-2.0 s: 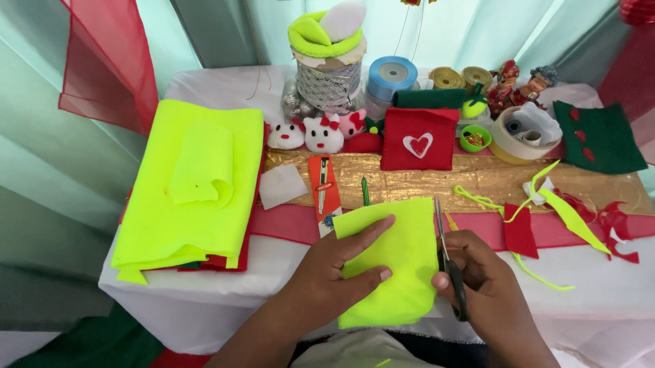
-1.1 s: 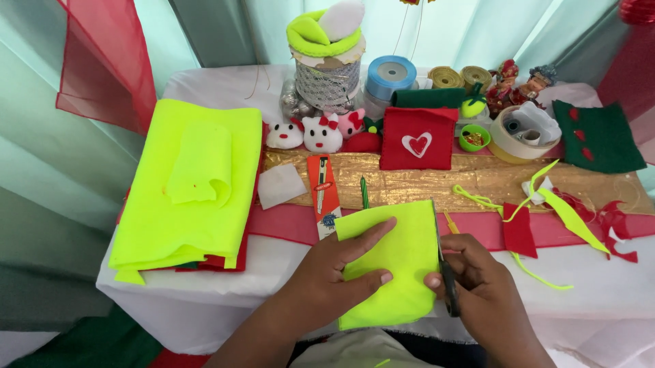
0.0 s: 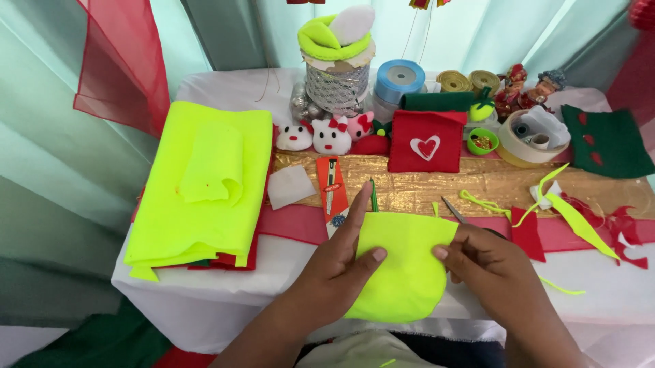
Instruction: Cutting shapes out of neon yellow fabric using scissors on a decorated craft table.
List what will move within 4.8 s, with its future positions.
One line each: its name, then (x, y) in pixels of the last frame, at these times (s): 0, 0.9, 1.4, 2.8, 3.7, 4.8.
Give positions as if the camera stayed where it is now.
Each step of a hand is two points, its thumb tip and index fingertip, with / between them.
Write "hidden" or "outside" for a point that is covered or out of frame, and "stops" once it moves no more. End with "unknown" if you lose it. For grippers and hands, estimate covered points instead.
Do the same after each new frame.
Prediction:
neon yellow fabric rectangle: (401, 266) (421, 229) (407, 273) (405, 259) (403, 259) (391, 279)
left hand: (382, 250)/(366, 186) (373, 235)/(387, 202) (362, 230)/(386, 215) (384, 249)/(377, 190) (377, 245)/(369, 185) (382, 249)/(379, 188)
right hand: (437, 249)/(452, 269) (443, 247)/(444, 205) (462, 254)/(441, 247) (437, 259)/(440, 225) (441, 245)/(442, 240) (415, 260)/(415, 245)

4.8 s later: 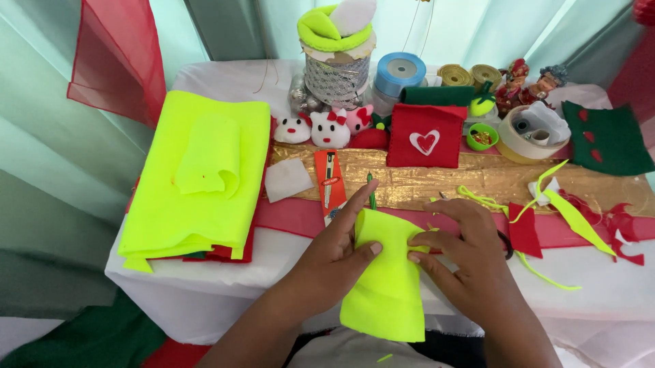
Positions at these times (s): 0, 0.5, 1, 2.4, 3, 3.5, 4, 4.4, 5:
neon yellow fabric rectangle: (389, 274) (391, 264) (394, 276) (328, 268) (289, 257) (285, 270) (364, 206) (343, 194) (344, 200)
craft knife in orange package: (331, 188) (331, 188) (331, 188) (331, 188) (331, 188) (330, 203) (473, 168) (466, 179) (393, 213)
green pen: (372, 192) (372, 192) (372, 192) (372, 192) (372, 192) (370, 190) (525, 197) (516, 205) (438, 211)
left hand: (380, 244)/(377, 182) (373, 239)/(370, 182) (377, 249)/(381, 185) (302, 272)/(320, 248) (255, 256)/(277, 240) (265, 244)/(304, 208) (341, 178)/(381, 168) (317, 246)/(347, 216) (357, 233)/(364, 203)
right hand: (413, 255)/(414, 240) (439, 238)/(454, 227) (440, 242)/(439, 241) (439, 203)/(440, 178) (377, 232)/(363, 201) (332, 235)/(364, 215) (489, 215)/(507, 208) (480, 228)/(497, 222) (381, 271)/(430, 259)

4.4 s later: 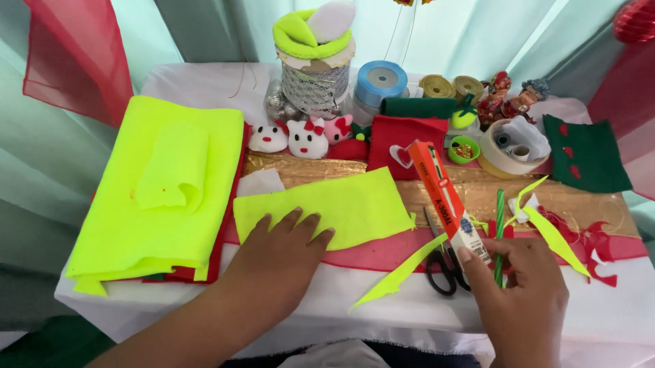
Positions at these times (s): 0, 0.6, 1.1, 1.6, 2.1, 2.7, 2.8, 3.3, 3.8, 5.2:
craft knife in orange package: (448, 204) (373, 237) (383, 230) (385, 235) (385, 235) (379, 234) (379, 234) (374, 234) (386, 236) (390, 234)
green pen: (499, 237) (416, 241) (498, 240) (483, 248) (484, 247) (398, 231) (394, 230) (466, 238) (482, 243) (460, 231)
left hand: (296, 265)/(328, 233) (337, 253)/(346, 220) (386, 255)/(356, 228) (385, 263)/(377, 210) (272, 272)/(313, 222) (250, 244)/(275, 207) (261, 230)/(277, 196) (371, 258)/(374, 216) (387, 268)/(381, 231) (395, 266)/(386, 228)
right hand: (464, 251)/(482, 244) (361, 294)/(411, 282) (483, 260)/(488, 262) (461, 275)/(472, 258) (463, 274)/(472, 256) (381, 278)/(395, 263) (362, 290)/(389, 261) (455, 254)/(453, 245) (479, 248)/(473, 234) (467, 237)/(454, 226)

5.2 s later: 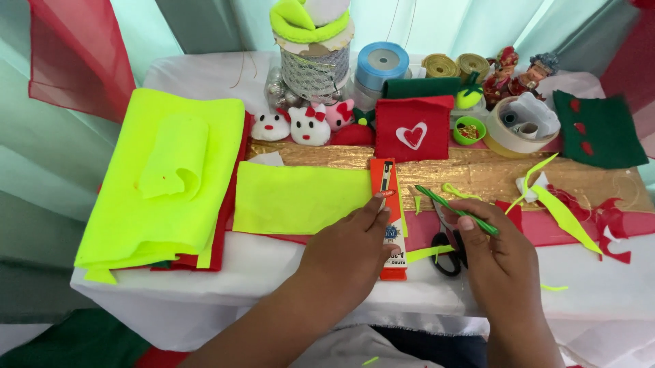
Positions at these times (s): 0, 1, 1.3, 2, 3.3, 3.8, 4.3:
craft knife in orange package: (389, 219) (389, 219) (389, 219) (389, 219) (338, 191) (408, 258) (505, 207)
green pen: (456, 211) (419, 195) (416, 197) (430, 260) (455, 207) stops
left hand: (394, 249)/(385, 213) (393, 247)/(386, 209) (394, 247)/(387, 209) (393, 250)/(386, 211) (334, 225)/(332, 185) (378, 277)/(407, 248) (348, 233)/(352, 226)
right hand: (464, 217)/(452, 207) (420, 209)/(410, 191) (416, 212)/(406, 191) (433, 282)/(419, 260) (438, 228)/(450, 207) (442, 271)/(432, 236) (511, 231)/(525, 220)

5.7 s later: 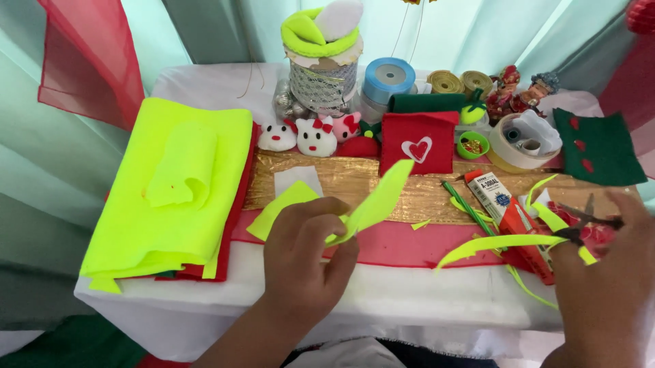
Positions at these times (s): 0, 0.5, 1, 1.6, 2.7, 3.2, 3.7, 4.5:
neon yellow fabric rectangle: (343, 213) (335, 215) (339, 224) (346, 224) (346, 219) (338, 212) (334, 205) (417, 279)
black-handled scissors: (581, 225) (554, 227) (624, 206) (528, 294) (521, 212) (526, 255) (615, 236) (481, 268)
tapered neon yellow fabric strip: (493, 242) (499, 270) (508, 281) (490, 272) (467, 183) (442, 185) stops
left hand: (350, 234)/(340, 232) (337, 222)/(329, 224) (351, 231)/(349, 224) (356, 235)/(355, 227) (345, 226)/(343, 226) (333, 216)/(329, 211) (322, 223)/(317, 216) (422, 304)/(412, 214)
right hand: (563, 248)/(612, 191) (561, 252)/(579, 188) (615, 230)/(631, 244) (500, 303)/(542, 224) (498, 200)/(512, 155) (532, 276)/(524, 197) (598, 219)/(600, 195) (434, 296)/(438, 237)

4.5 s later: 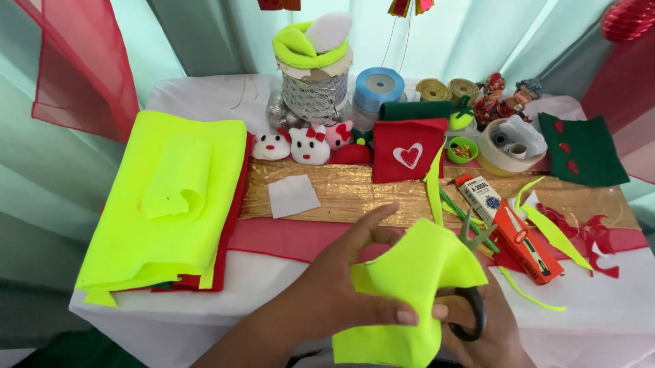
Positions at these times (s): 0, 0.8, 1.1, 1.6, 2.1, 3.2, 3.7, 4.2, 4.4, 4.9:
neon yellow fabric rectangle: (409, 286) (377, 272) (384, 279) (390, 283) (390, 284) (385, 276) stops
black-handled scissors: (466, 276) (487, 312) (475, 331) (468, 334) (466, 334) (462, 326) (456, 318) (455, 316) (455, 315) (474, 329)
left hand: (414, 311)/(403, 222) (368, 240)/(379, 244) (367, 253)/(372, 242) (374, 264)/(377, 249) (371, 262)/(375, 249) (367, 249)/(369, 256) stops
right hand: (427, 302)/(429, 243) (456, 342)/(453, 307) (451, 357)/(453, 340) (445, 356)/(444, 347) (440, 353)/(441, 346) (432, 348)/(443, 336) (424, 344)/(436, 331) (425, 342)/(439, 331) (427, 343)/(440, 330) (452, 347)/(451, 348)

